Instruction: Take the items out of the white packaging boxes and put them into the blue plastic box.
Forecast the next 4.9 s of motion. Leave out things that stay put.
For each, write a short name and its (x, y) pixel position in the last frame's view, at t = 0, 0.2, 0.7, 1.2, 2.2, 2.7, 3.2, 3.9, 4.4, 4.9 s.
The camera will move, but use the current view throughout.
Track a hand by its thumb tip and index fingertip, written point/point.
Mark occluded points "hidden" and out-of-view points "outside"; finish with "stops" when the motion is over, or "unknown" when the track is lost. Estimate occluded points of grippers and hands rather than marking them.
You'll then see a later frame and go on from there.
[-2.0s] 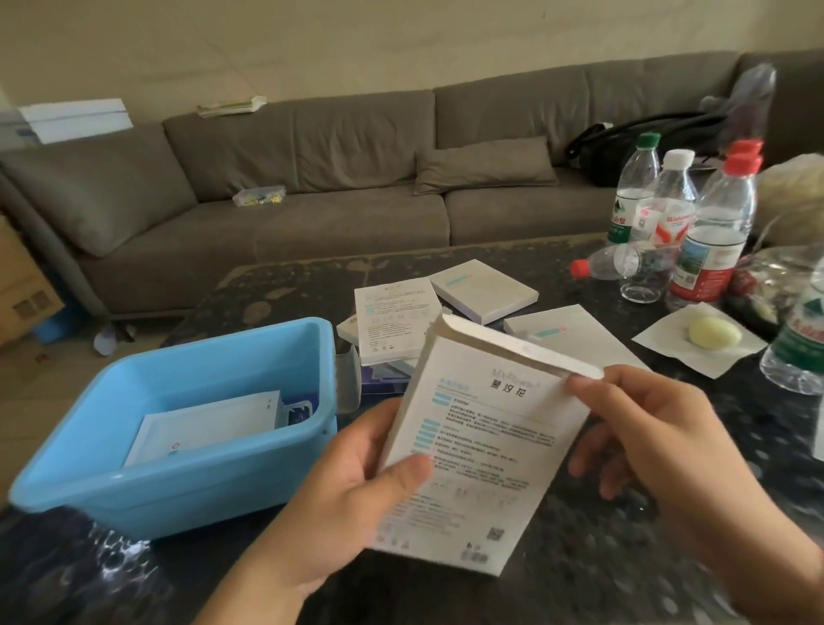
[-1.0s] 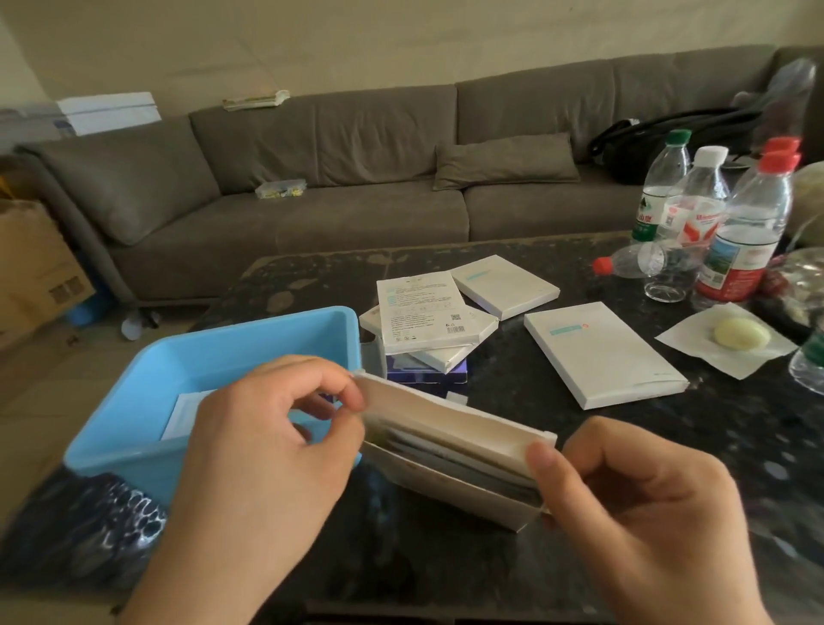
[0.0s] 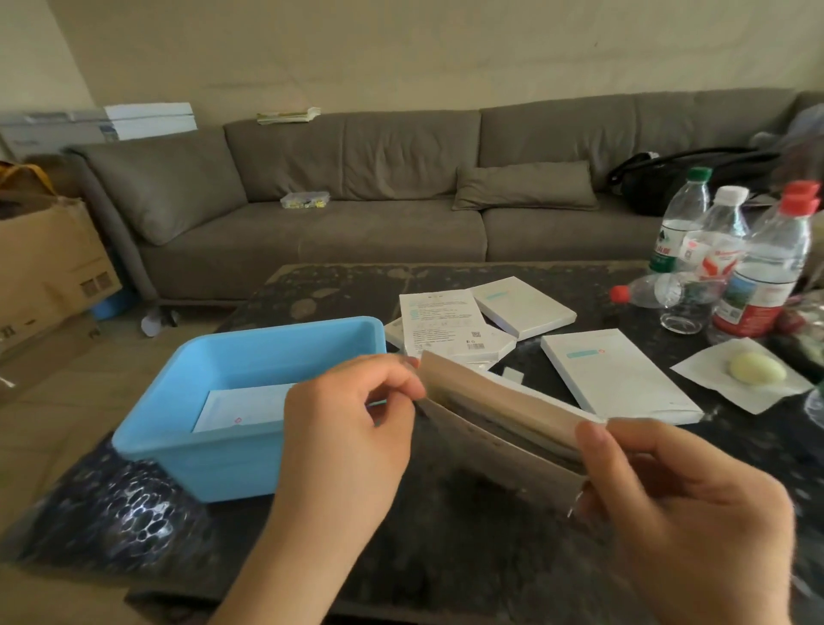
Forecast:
white packaging box with teal label: (502, 438) (509, 426) (493, 474) (498, 477) (501, 469) (499, 495) (499, 495) (499, 495) (499, 495) (497, 476)
white sachet with teal stripe: hidden hidden hidden hidden (381, 566) (351, 439) (305, 388) (296, 403) (262, 408) (262, 408)
left hand: (403, 388)/(429, 394) (451, 410)/(462, 405) (450, 506)/(478, 512) (434, 518)/(440, 546) (257, 623)/(327, 571) (173, 440)/(220, 402) (2, 419)/(10, 404) (36, 409)/(55, 399) unknown
right hand: (588, 431)/(574, 457) (583, 437)/(573, 459) (509, 525)/(516, 562) (505, 540)/(506, 566) (480, 587)/(482, 596) (325, 433)/(330, 333) (278, 372)/(278, 346) (268, 394)/(275, 352) unknown

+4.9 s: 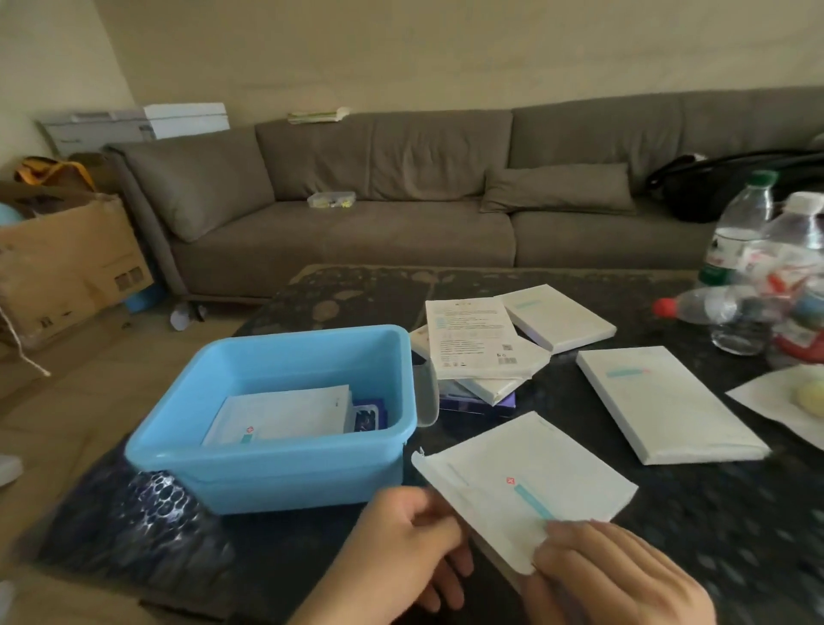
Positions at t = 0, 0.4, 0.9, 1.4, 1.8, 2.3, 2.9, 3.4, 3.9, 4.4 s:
white packaging box with teal label: (527, 504) (526, 488) (536, 490) (542, 493) (548, 490) (554, 503) (544, 509) stops
white sachet with teal stripe: hidden hidden hidden hidden (483, 558) (343, 613) (309, 396) (294, 406) (279, 415) (274, 414)

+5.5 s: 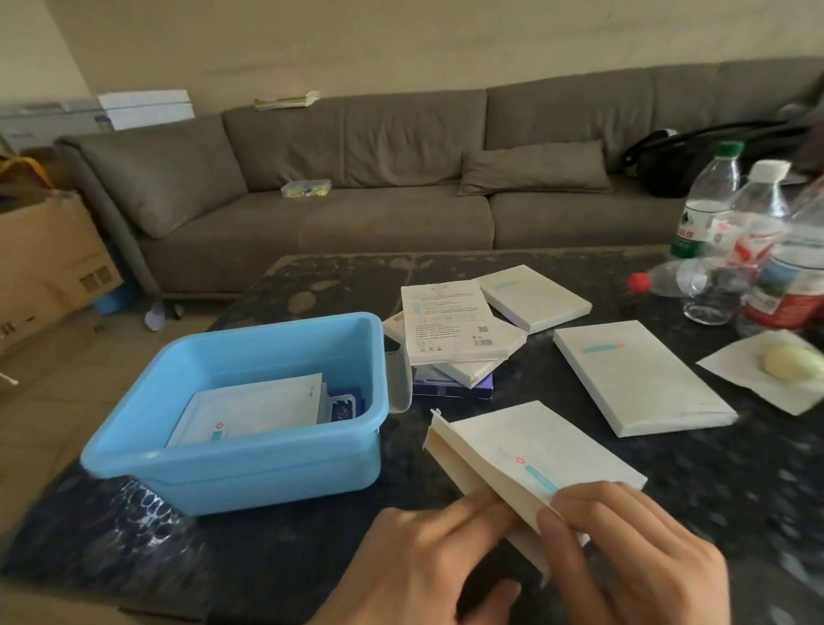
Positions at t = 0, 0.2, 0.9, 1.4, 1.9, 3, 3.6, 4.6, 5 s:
white packaging box with teal label: (534, 464) (534, 466) (526, 488) (320, 588) (320, 588) (320, 588) (320, 588) (531, 459) (534, 454)
white sachet with teal stripe: hidden hidden (350, 588) (275, 492) (204, 375) (242, 408) stops
left hand: (530, 591)/(551, 509) (512, 549)/(554, 537) (271, 600)/(268, 614) (162, 526)/(158, 526) (79, 443)/(93, 431) (5, 471)/(13, 452) (34, 462)/(18, 456) (510, 541)/(515, 517) (542, 576)/(567, 500)
right hand: (542, 498)/(543, 529) (544, 506)/(546, 538) (504, 575)/(518, 595) (340, 480)/(356, 398) (282, 357)/(270, 318) (288, 394)/(287, 332) (356, 439)/(358, 424) (524, 505)/(528, 497) (534, 484)/(552, 516)

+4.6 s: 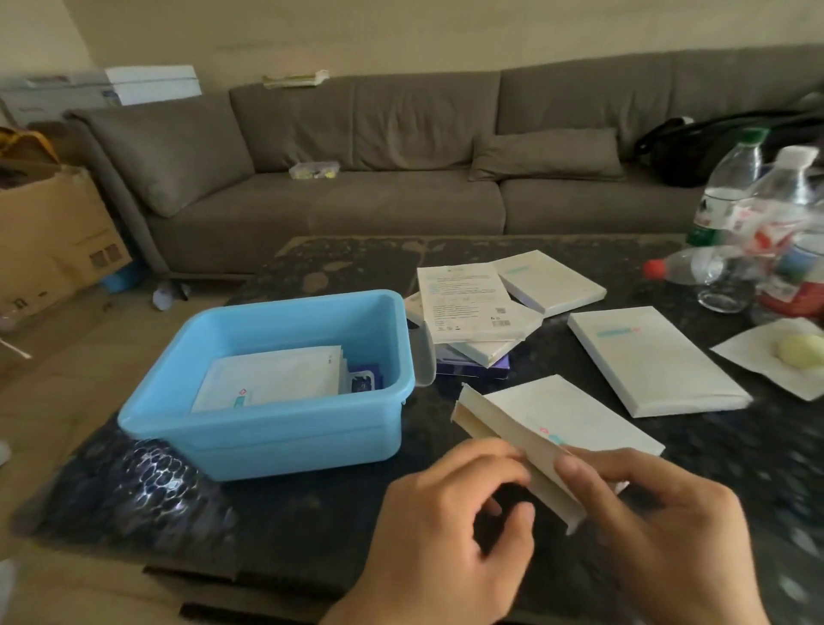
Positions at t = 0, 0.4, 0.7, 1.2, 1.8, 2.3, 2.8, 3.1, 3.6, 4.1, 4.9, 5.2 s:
white packaging box with teal label: (556, 432) (555, 430) (554, 432) (563, 430) (554, 460) (554, 460) (554, 460) (554, 460) (554, 460) (554, 460) (524, 451) (520, 456)
white sachet with teal stripe: hidden hidden hidden (509, 511) (315, 470) (269, 343) (268, 356) (273, 375) (269, 379) (277, 375) stops
left hand: (540, 505)/(544, 484) (570, 538)/(594, 469) (569, 520)/(588, 476) (446, 513)/(451, 530) (141, 476)/(208, 469) (146, 376)/(119, 379) (41, 412)/(22, 403) (41, 413)/(23, 406) (45, 411)/(22, 402) (206, 386)/(196, 376) (492, 358)/(493, 342) (489, 355)/(489, 354)
right hand: (557, 470)/(558, 465) (565, 453)/(583, 482) (591, 450)/(591, 471) (606, 465)/(589, 463) (478, 483)/(459, 511) (317, 318)/(322, 287) (309, 327)/(310, 311) (299, 355)/(310, 341) (327, 370)/(297, 325) (469, 560)/(473, 512) (654, 329)/(612, 330) (631, 361)/(604, 360)

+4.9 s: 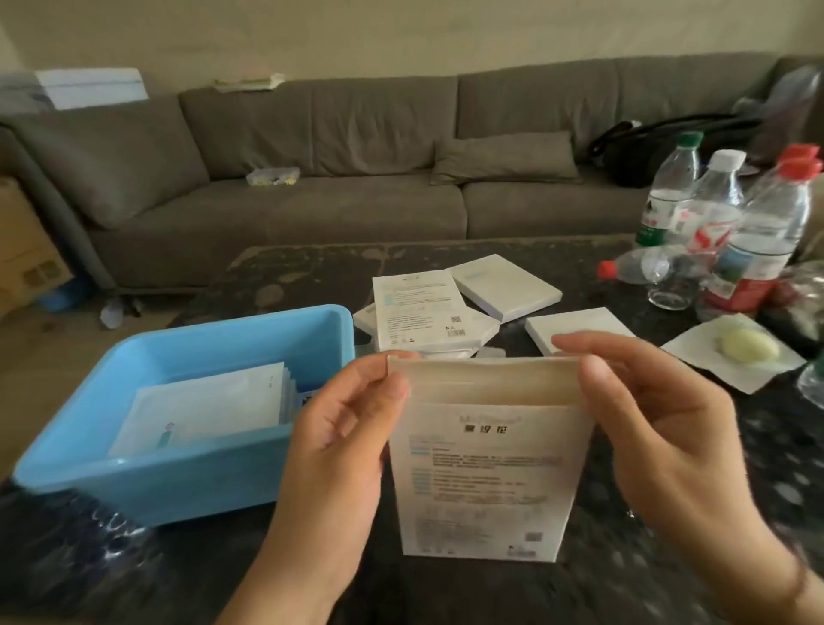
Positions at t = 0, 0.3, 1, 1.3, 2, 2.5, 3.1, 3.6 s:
white packaging box with teal label: (487, 461) (482, 467) (487, 482) (484, 484) (488, 478) (472, 442) (493, 443) (492, 433)
white packaging box with teal label: (582, 329) (582, 329) (582, 329) (582, 329) (582, 329) (582, 329) (608, 354) (615, 362)
left hand: (422, 386)/(429, 364) (419, 381)/(424, 378) (435, 402)/(444, 406) (446, 405)/(441, 414) (522, 470)/(446, 413) (496, 468)/(441, 361) (520, 524)/(529, 463) (502, 498)/(505, 425)
right hand: (586, 347)/(548, 347) (566, 380)/(540, 379) (547, 402)/(538, 408) (539, 387)/(531, 426) (502, 483)/(488, 464) (526, 457)/(519, 425) (574, 402)/(624, 351) (608, 408)/(648, 342)

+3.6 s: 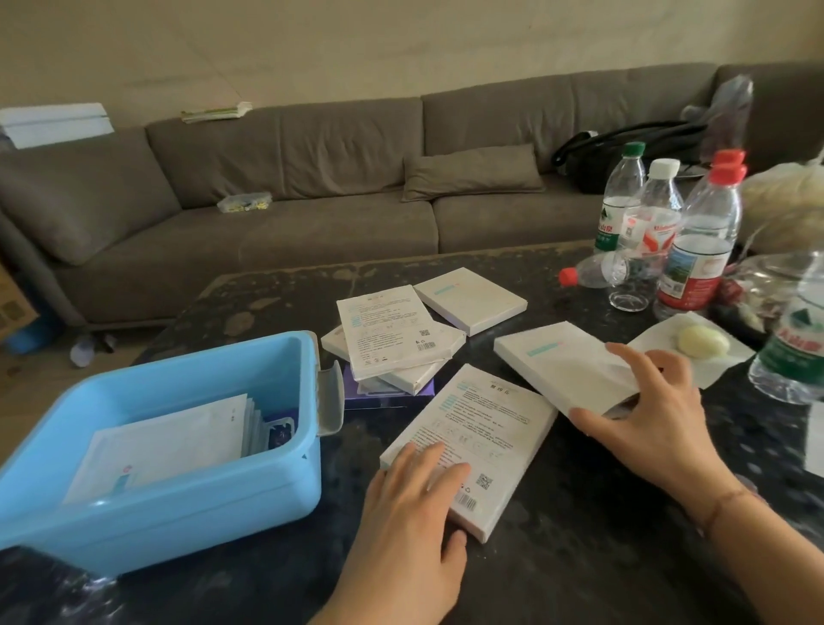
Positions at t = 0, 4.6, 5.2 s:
white packaging box with teal label: (471, 445) (480, 428) (480, 428)
white packaging box with teal label: (573, 367) hidden (430, 578)

